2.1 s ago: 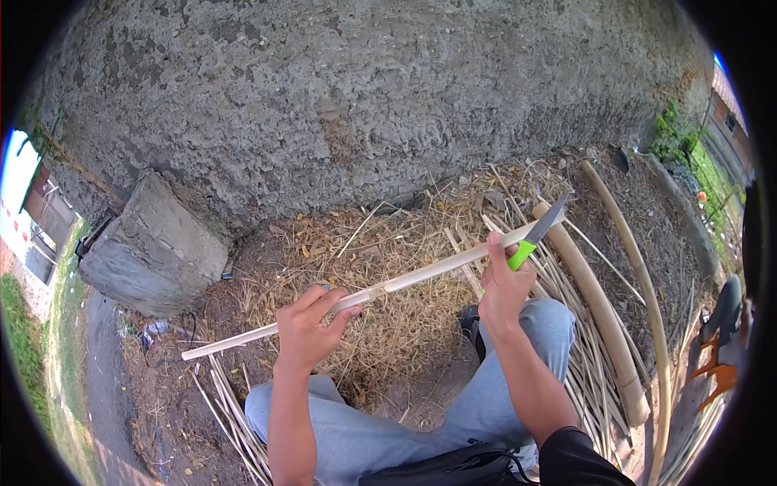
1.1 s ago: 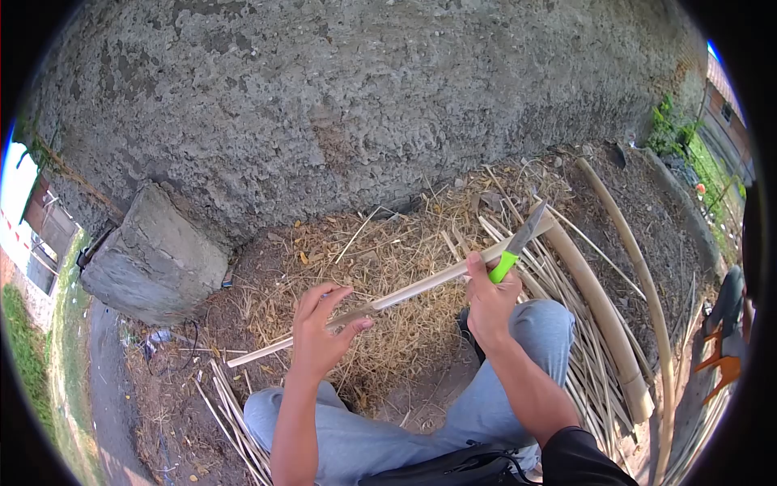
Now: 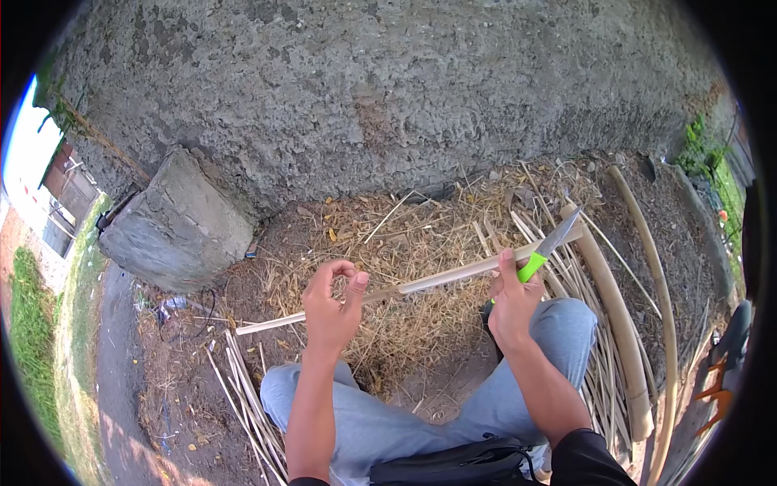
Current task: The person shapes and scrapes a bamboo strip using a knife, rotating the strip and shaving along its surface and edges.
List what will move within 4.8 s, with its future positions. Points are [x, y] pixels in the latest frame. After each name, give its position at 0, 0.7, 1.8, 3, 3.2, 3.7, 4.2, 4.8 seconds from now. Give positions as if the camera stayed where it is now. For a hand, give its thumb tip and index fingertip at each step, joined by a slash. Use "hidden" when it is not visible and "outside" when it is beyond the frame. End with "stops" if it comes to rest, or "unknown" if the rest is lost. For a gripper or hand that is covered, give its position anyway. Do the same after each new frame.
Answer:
flat bamboo strip: [398, 290] [413, 279] [405, 271] [393, 273] [369, 288] [360, 367] [371, 377] [375, 367]
knife with green handle: [540, 254] [556, 247] [528, 239] [436, 288] [416, 309] [396, 365] [389, 372] [391, 375]
left hand: [363, 272]/[351, 271] [381, 295]/[373, 283] [380, 296]/[371, 289] [375, 297]/[365, 288] [351, 321]/[344, 325] [349, 391]/[361, 397] [367, 399]/[373, 407] [371, 398]/[377, 397]
right hand: [507, 250]/[505, 266] [529, 238]/[524, 254] [507, 239]/[498, 244] [439, 296]/[446, 287] [416, 323]/[429, 313] [397, 377]/[410, 364] [389, 385]/[401, 369] [394, 386]/[404, 370]

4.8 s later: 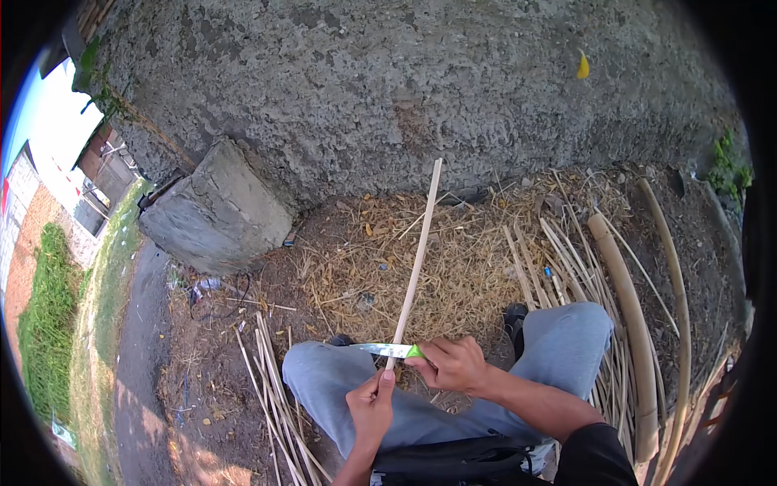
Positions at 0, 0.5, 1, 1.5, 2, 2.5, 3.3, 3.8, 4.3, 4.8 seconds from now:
flat bamboo strip: [396, 344] [396, 352] [384, 392] [351, 414] [372, 382] [391, 362] [379, 413] [371, 389] [387, 370] [370, 408]
knife with green handle: [409, 351] [416, 335] [451, 289] [484, 249] [417, 348] [408, 357] [462, 274] [445, 300] [417, 342] [493, 247]
left hand: [389, 372]/[394, 373] [387, 376]/[389, 390] [371, 413]/[375, 419] [342, 433]/[341, 448] [364, 402]/[371, 409] [382, 384]/[389, 391] [370, 429]/[364, 450] [364, 405]/[368, 410] [382, 390]/[387, 395] [359, 424]/[353, 440]
right hand: [410, 361]/[422, 347] [418, 341]/[431, 332] [453, 296]/[458, 298] [489, 249]/[483, 264] [419, 354]/[428, 352] [407, 367]/[425, 363] [463, 278]/[473, 287] [443, 306]/[445, 316] [416, 349]/[433, 346] [491, 253]/[491, 268]

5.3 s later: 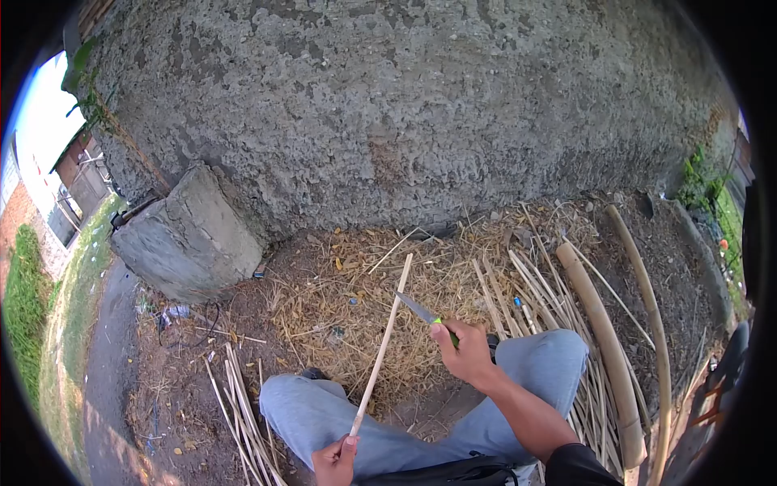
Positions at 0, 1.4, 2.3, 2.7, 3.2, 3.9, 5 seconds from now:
flat bamboo strip: [358, 420] [366, 413] [367, 414] [373, 437] [409, 460] stops
knife with green handle: [436, 322] [436, 324] [441, 323] [547, 274] [699, 334] hidden hidden
left hand: [351, 439]/[355, 450] [361, 433]/[364, 436] [361, 431]/[364, 433] [358, 454]/[354, 443] [390, 465]/[392, 451] unknown
right hand: [433, 327]/[440, 337] [436, 329]/[438, 338] [438, 330]/[441, 336] [542, 280]/[530, 284] [691, 331]/[676, 339] unknown

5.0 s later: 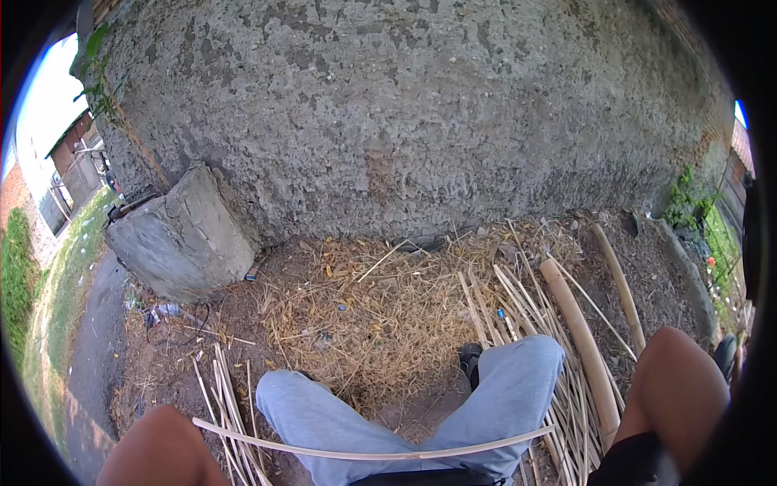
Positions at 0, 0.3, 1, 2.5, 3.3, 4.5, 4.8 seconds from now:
flat bamboo strip: [401, 456] [401, 456] [401, 456] [401, 456] [401, 456] [347, 394] [354, 382]
knife with green handle: hidden hidden hidden hidden [697, 373] [471, 328] [397, 345]

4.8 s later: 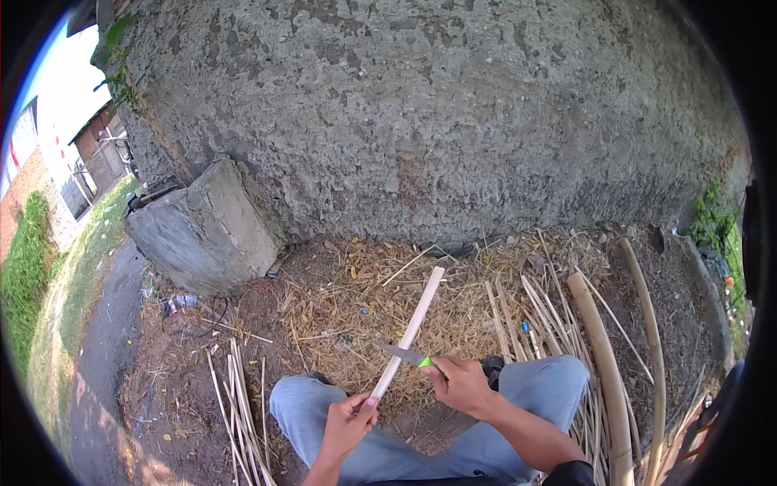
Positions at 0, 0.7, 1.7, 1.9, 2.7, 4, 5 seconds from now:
flat bamboo strip: [374, 397] [383, 386] [369, 437] [368, 415] [393, 400] [376, 419] [376, 422]
knife with green handle: [422, 361] [415, 377] [494, 297] [472, 319] [418, 374] [415, 375] [404, 391]
left hand: [373, 396]/[380, 407] [378, 387]/[388, 400] [363, 439]/[371, 448] [364, 417]/[371, 427] [389, 401]/[396, 406] [368, 426]/[378, 426] [368, 430]/[372, 426]
right hand: [425, 370]/[430, 362] [415, 386]/[427, 372] [494, 298]/[497, 313] [474, 320]/[474, 328] [419, 383]/[427, 375] [413, 385]/[426, 378] [405, 398]/[417, 390]

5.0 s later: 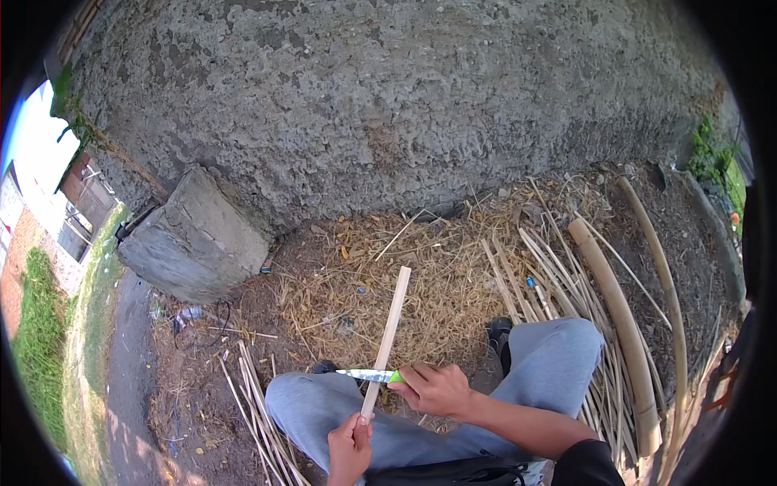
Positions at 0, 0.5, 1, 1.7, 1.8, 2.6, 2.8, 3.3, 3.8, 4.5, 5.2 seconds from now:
flat bamboo strip: [365, 414] [368, 427] [369, 432] [323, 439] [321, 432] [361, 267] [382, 279] [394, 269] [382, 265] [361, 318] [357, 347]
knife with green handle: [392, 377] [409, 345] [424, 308] [463, 295] [473, 310] [478, 208] [479, 235] [510, 222] [418, 277] [405, 322] [397, 330]
left hand: [362, 421]/[367, 416] [368, 432]/[370, 423] [366, 440]/[367, 429] [317, 447]/[324, 446] [315, 438]/[322, 436] [339, 279]/[348, 269] [373, 287]/[382, 269] [364, 292]/[356, 287] [352, 290]/[348, 296] [337, 350]/[344, 366] [341, 385]/[357, 397]
right hand: [394, 385]/[406, 375] [410, 352]/[421, 346] [423, 317]/[434, 318] [463, 300]/[476, 313] [471, 306]/[486, 313] [448, 225]/[448, 234] [448, 235]/[448, 248] [482, 222]/[476, 230] [419, 288]/[424, 271] [404, 328]/[411, 311] [395, 338]/[404, 321]

